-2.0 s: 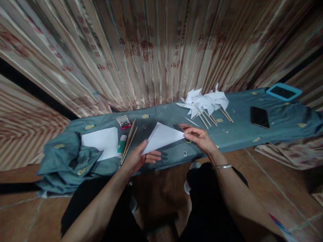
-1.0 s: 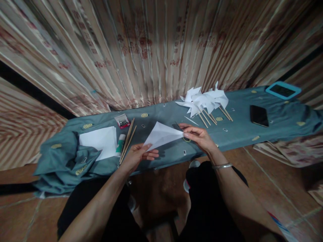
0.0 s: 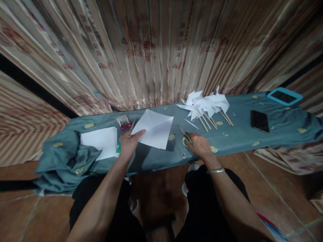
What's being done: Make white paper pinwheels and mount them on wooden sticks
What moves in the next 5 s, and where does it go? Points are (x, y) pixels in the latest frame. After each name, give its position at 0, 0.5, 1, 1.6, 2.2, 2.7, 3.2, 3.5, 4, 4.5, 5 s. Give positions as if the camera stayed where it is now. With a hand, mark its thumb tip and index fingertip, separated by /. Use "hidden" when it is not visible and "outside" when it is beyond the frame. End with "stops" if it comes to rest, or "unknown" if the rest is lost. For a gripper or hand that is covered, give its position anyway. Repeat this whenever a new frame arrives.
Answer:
creased white paper square: (153, 129) (139, 119) (147, 121) (149, 122) (149, 123) (152, 124) (152, 124) (154, 126) (155, 127) stops
green-handled scissors: (185, 136) (172, 143) (167, 153) (168, 152) (168, 150) stops
left hand: (145, 130)/(141, 128) (130, 123)/(127, 123) (137, 125)/(134, 126) (141, 127)/(138, 126) (141, 126)/(138, 125) (144, 128)/(141, 126) (144, 128)/(142, 127) (146, 129)/(143, 128) (148, 130)/(145, 128) (149, 131)/(146, 129) (149, 131)/(147, 130)
right hand: (188, 141)/(188, 138) (174, 146)/(170, 143) (169, 161)/(161, 154) (168, 160)/(162, 153) (167, 158)/(162, 153) (166, 157)/(162, 151) (166, 157)/(162, 151) (166, 156)/(162, 151) (165, 154)/(163, 152) (165, 154)/(166, 155) (165, 154)/(167, 155)

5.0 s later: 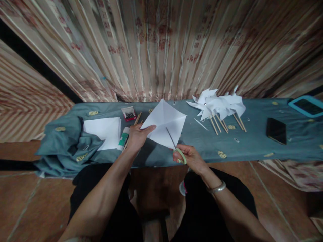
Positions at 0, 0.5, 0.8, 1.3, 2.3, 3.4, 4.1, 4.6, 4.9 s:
creased white paper square: (164, 123) (165, 124) (165, 124) (156, 121) (171, 125) (147, 113) (151, 115) stops
green-handled scissors: (176, 147) (176, 148) (176, 148) (196, 147) (184, 133) (161, 156) (161, 152) stops
left hand: (157, 126)/(153, 125) (157, 127)/(153, 125) (157, 127)/(153, 125) (149, 125)/(145, 124) (170, 139)/(166, 132) (151, 123)/(147, 121) (154, 125)/(150, 122) stops
right hand: (172, 154)/(172, 155) (172, 153)/(174, 157) (172, 154)/(171, 154) (194, 154)/(187, 148) (178, 134)/(181, 128) (155, 163)/(155, 161) (155, 161)/(156, 159) stops

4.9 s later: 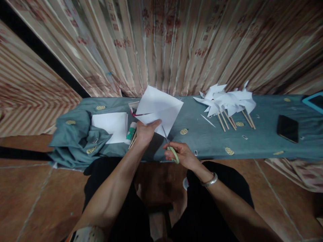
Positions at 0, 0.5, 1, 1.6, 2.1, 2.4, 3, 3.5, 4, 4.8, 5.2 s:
creased white paper square: (158, 110) (158, 111) (158, 110) (158, 111) (161, 113) (161, 113) (163, 115) (164, 117) (164, 118) (163, 119) (153, 112)
green-handled scissors: (169, 145) (168, 145) (169, 144) (168, 144) (169, 144) (169, 144) (171, 143) (171, 143) (170, 143) (171, 144) (176, 152)
left hand: (162, 120)/(157, 117) (162, 120)/(157, 117) (159, 119)/(154, 114) (159, 122)/(156, 119) (161, 123)/(157, 118) (161, 123)/(157, 119) (163, 126)/(159, 121) (164, 127)/(161, 123) (164, 127)/(161, 124) (164, 127)/(161, 125) (155, 122)/(148, 113)
right hand: (163, 156)/(163, 151) (162, 155)/(163, 150) (162, 154)/(163, 150) (161, 154)/(162, 150) (162, 152)/(163, 148) (162, 151)/(162, 149) (163, 150)/(163, 147) (163, 149)/(163, 147) (163, 149)/(163, 147) (163, 150)/(163, 148) (174, 160)/(173, 160)

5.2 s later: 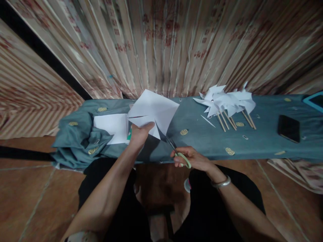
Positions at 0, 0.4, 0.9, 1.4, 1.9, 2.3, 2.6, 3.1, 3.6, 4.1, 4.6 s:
creased white paper square: (153, 113) (165, 127) (175, 138) (180, 120) (165, 118) (156, 110) (159, 113) (162, 115) stops
green-handled scissors: (176, 152) (206, 131) (197, 133) (202, 129) (186, 134) (177, 149) (176, 148) stops
left hand: (155, 122)/(148, 114) (161, 135)/(156, 127) (166, 145)/(165, 140) (170, 130)/(170, 130) (160, 119)/(157, 115) (150, 114)/(146, 108) (154, 115)/(149, 110) (155, 118)/(153, 112) stops
right hand: (174, 160)/(173, 160) (200, 135)/(195, 133) (186, 140)/(188, 135) (191, 126)/(193, 125) (178, 132)/(177, 137) (173, 155)/(170, 154) (172, 155)/(170, 155) stops

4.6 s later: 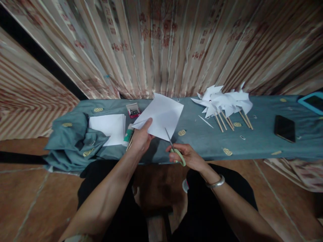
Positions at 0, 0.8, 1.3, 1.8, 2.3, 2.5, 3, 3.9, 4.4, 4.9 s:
creased white paper square: (160, 116) (161, 118) (162, 119) (163, 120) (164, 120) (164, 120) (165, 121) (165, 122) (153, 118) (166, 140)
green-handled scissors: (173, 148) (173, 147) (173, 146) (173, 146) (173, 145) (173, 145) (174, 145) (174, 145) (180, 150) (203, 136)
left hand: (152, 119)/(150, 114) (155, 120)/(152, 115) (155, 121)/(153, 115) (156, 122)/(154, 115) (157, 122)/(155, 116) (158, 122)/(156, 117) (159, 123)/(156, 118) (160, 123)/(157, 118) (149, 119)/(144, 114) (162, 133)/(157, 129)
right hand: (167, 155)/(167, 154) (167, 155)/(167, 152) (166, 155)/(167, 152) (166, 155)/(167, 151) (166, 153)/(166, 150) (167, 153)/(167, 150) (167, 152)/(168, 150) (167, 151)/(168, 151) (175, 158)/(175, 157) (189, 142)/(193, 130)

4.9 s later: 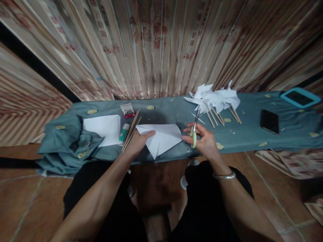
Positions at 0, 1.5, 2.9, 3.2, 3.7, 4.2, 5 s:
creased white paper square: (160, 138) (140, 110) (146, 112) (145, 112) (144, 111) (146, 112) (147, 113)
green-handled scissors: (194, 131) (161, 150) (158, 147) stops
left hand: (156, 131)/(152, 128) (146, 120)/(141, 116) (150, 122)/(144, 114) stops
right hand: (182, 138)/(186, 127) (155, 156)/(154, 154) (152, 152)/(151, 153) (152, 152)/(152, 152) (150, 154)/(152, 153) (151, 152)/(152, 152) (152, 151)/(153, 151)

